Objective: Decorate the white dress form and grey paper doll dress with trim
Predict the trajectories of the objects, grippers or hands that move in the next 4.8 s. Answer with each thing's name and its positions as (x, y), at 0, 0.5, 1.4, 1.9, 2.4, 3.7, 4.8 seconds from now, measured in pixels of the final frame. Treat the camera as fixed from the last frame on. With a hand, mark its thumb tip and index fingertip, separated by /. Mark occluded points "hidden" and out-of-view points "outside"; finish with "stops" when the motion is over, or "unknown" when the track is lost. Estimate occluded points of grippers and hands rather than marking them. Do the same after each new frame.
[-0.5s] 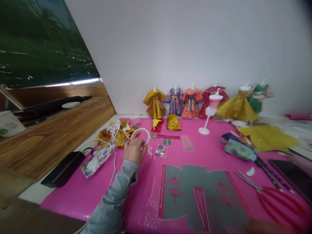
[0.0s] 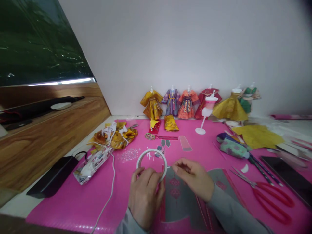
white tape roll: (152, 165) (141, 169) (134, 173) (134, 172) (134, 172) (150, 183) (205, 214)
left hand: (160, 177)/(165, 180) (148, 179)/(153, 183) (140, 182)/(144, 183) (141, 182)/(145, 182) (140, 182)/(145, 182) (150, 196)/(149, 201) (184, 209)/(183, 197)
right hand: (173, 167)/(173, 172) (157, 167)/(160, 171) (149, 154)/(151, 151) (151, 150)/(152, 148) (150, 149)/(152, 147) (169, 176)/(169, 181) (228, 230)/(212, 218)

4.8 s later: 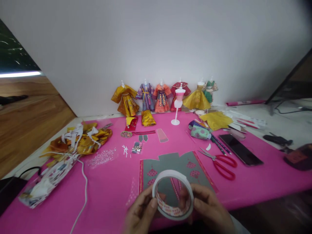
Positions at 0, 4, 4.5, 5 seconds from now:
white tape roll: (173, 195) hidden outside outside
green pencil: (221, 144) (265, 204) outside hidden
right hand: (192, 202)/(180, 196) (267, 218)/(254, 202) unknown

